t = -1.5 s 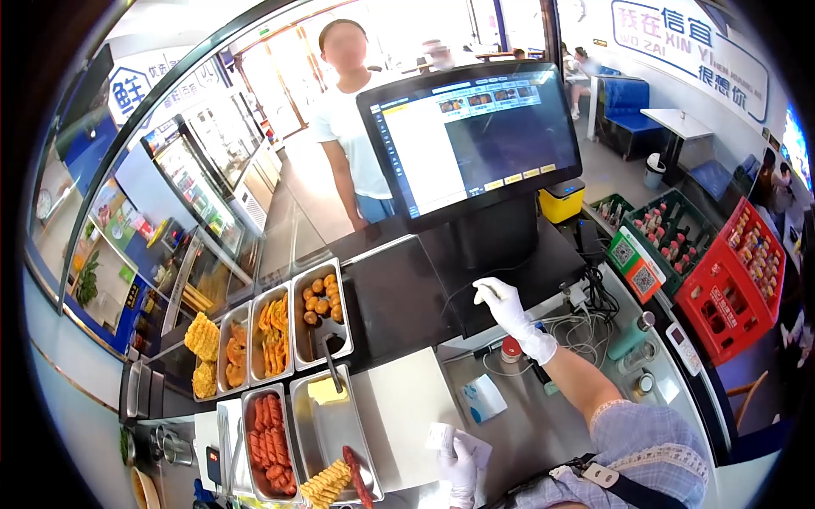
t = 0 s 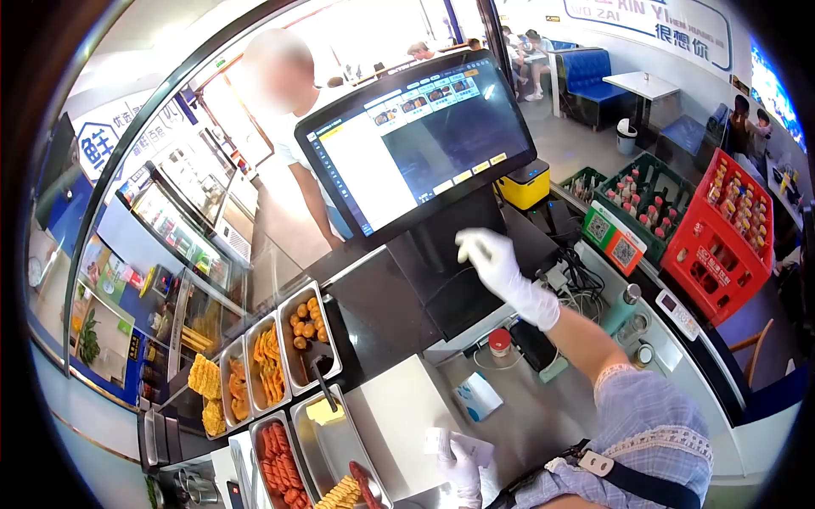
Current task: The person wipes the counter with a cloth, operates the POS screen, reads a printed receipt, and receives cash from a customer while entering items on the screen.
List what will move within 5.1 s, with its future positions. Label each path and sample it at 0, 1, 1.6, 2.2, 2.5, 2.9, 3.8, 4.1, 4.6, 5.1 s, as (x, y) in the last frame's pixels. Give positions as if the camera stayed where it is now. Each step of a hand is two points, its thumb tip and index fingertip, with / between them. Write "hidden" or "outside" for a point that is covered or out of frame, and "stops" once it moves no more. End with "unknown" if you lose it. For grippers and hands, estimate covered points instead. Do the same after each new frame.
right hand: (466, 243)/(461, 239) (461, 110)/(455, 84) (461, 109)/(449, 86) (472, 122)/(463, 103) (470, 119)/(461, 100) (466, 118)/(456, 97) (461, 124)/(451, 102) (454, 126)/(443, 106) (450, 131)/(439, 111) (445, 136)/(429, 116)

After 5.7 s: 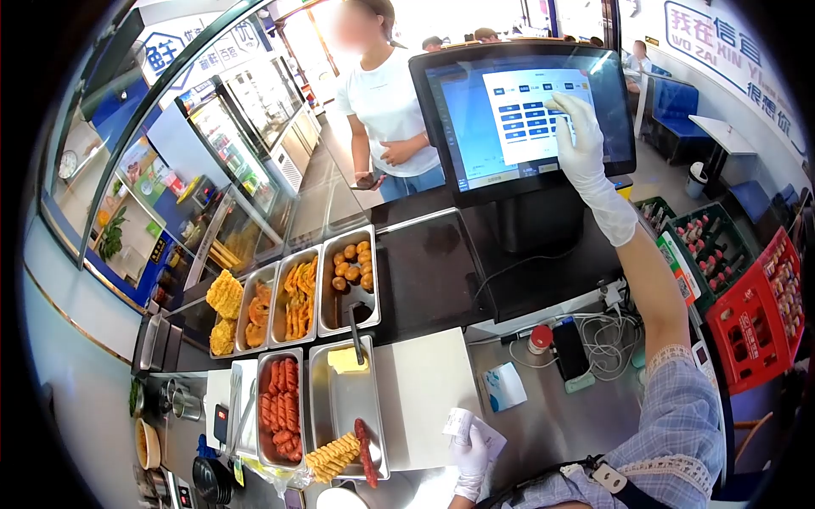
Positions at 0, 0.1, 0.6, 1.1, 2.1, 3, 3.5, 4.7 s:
white printed receipt: (475, 429) (475, 429) (475, 429) (475, 430) (480, 433) (482, 432) (475, 431) (498, 468)
left hand: (472, 427)/(470, 415) (472, 427)/(470, 415) (470, 427)/(468, 414) (470, 428)/(470, 416) (473, 426)/(472, 417) (475, 426)/(472, 414) (468, 425)/(469, 415) (433, 455)/(440, 445)
right hand: (562, 119)/(555, 94) (562, 118)/(555, 95) (560, 117)/(554, 94) (557, 119)/(551, 97) (588, 164)/(586, 145) (515, 392)/(506, 379) (503, 419)/(499, 394) (526, 469)/(514, 463)

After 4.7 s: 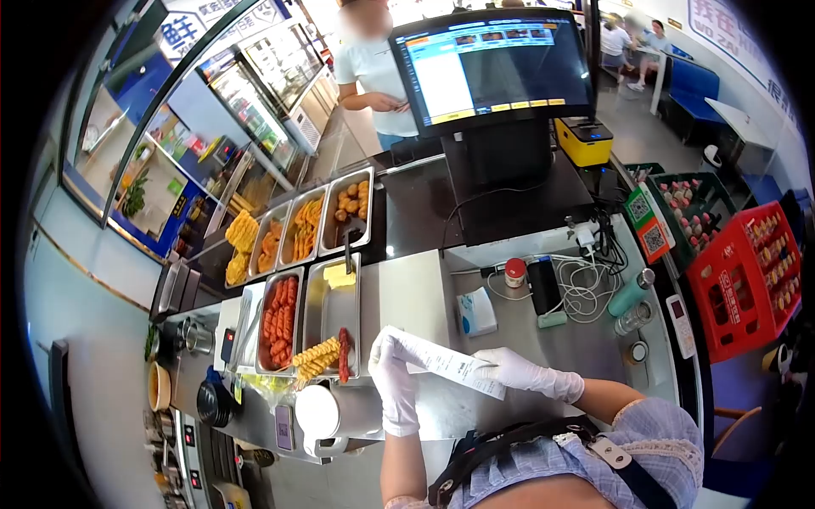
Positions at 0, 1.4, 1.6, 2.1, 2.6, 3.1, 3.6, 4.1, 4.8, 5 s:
white printed receipt: (443, 361) (492, 358) (501, 370) (477, 351) (481, 367) stops
small stack of banknotes: hidden (393, 164) (393, 164) (393, 164) (393, 164) (393, 164) (401, 163) (412, 207) (439, 254) (434, 268)
left hand: (386, 337)/(393, 329) (485, 351)/(489, 343) (491, 369)/(488, 367) (484, 373)/(469, 352) (483, 373)/(484, 356) (477, 396)/(483, 390) (428, 325)/(435, 317) (394, 255)/(405, 254) (428, 266)/(436, 267) (426, 276)/(431, 275)
right hand: (475, 374)/(466, 369) (499, 374)/(503, 365) (499, 312)/(498, 301) (537, 129)/(542, 106) (532, 124)/(525, 103) (432, 181)/(443, 175) (402, 161)/(409, 161) (430, 221)/(424, 224) (449, 272)/(447, 276) (473, 217)/(474, 210)

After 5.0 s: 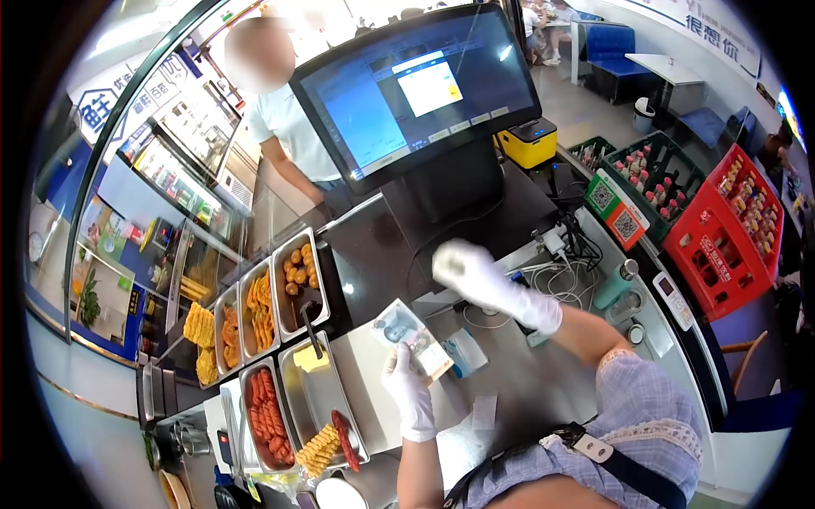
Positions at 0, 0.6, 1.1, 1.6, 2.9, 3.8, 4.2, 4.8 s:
small stack of banknotes: (411, 341) (428, 363) stops
left hand: (404, 346)/(408, 343) (419, 367)/(423, 364) stops
right hand: (438, 274)/(437, 266) (438, 95)/(423, 76) (470, 104)/(460, 84) (501, 148)/(495, 129) (522, 324)/(516, 319) (471, 116)/(465, 84) (476, 118)/(473, 91) (502, 291)/(497, 276)

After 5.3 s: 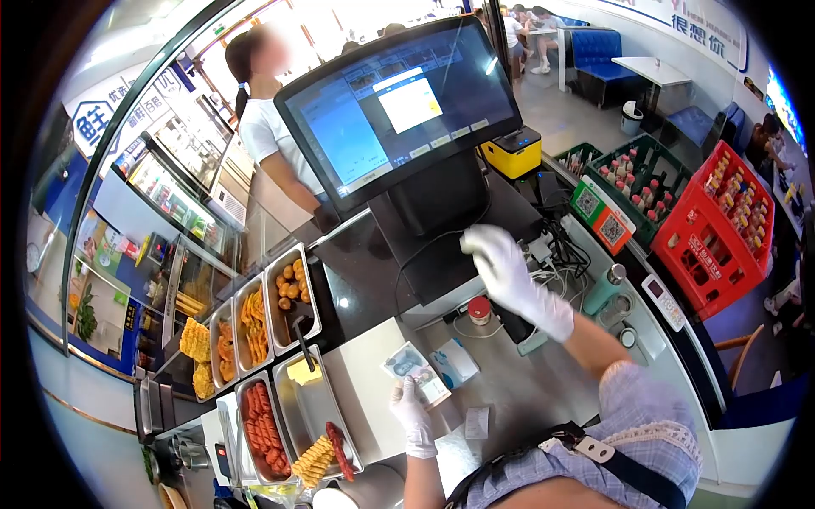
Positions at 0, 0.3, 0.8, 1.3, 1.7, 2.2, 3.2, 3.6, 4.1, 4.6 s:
right hand: (476, 256)/(469, 239) (434, 126)/(423, 104) (435, 116)/(420, 97) (445, 125)/(435, 102) (447, 104)/(439, 84) (443, 105)/(434, 84) (430, 109)/(418, 91) (445, 88)/(439, 69) (432, 84)/(422, 66) (434, 81)/(426, 61)

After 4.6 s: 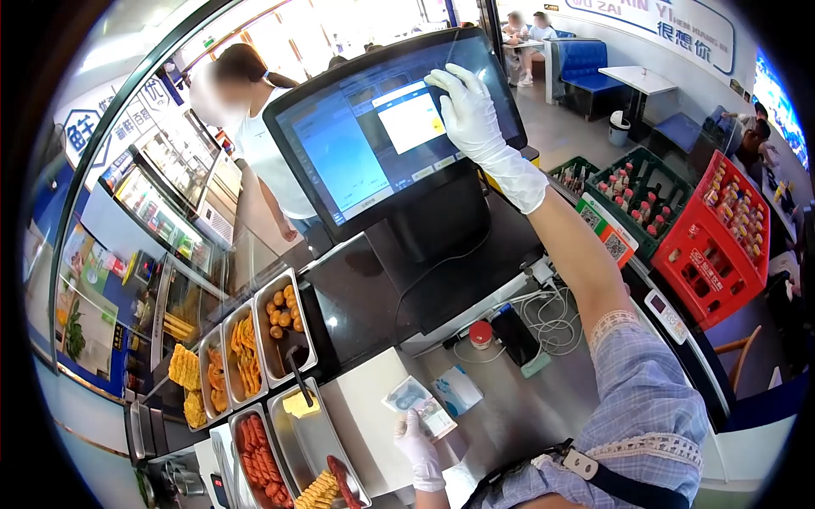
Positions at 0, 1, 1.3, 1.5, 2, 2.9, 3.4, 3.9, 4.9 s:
right hand: (440, 97)/(433, 74) (447, 104)/(438, 81) (438, 100)/(428, 79) (442, 101)/(432, 79) (449, 99)/(441, 75) (448, 119)/(438, 99) (451, 120)/(441, 100) (459, 126)/(450, 103) (448, 136)/(439, 116)

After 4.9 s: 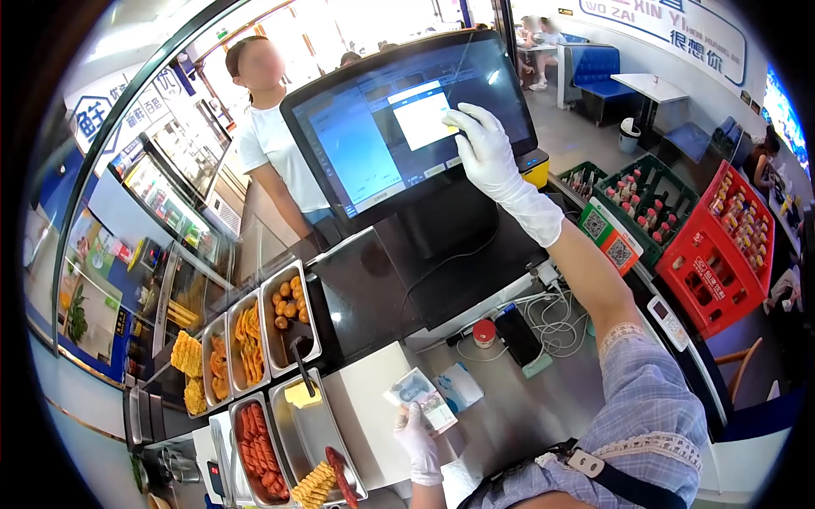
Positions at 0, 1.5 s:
right hand: (461, 135)/(453, 115) (466, 114)/(460, 91)

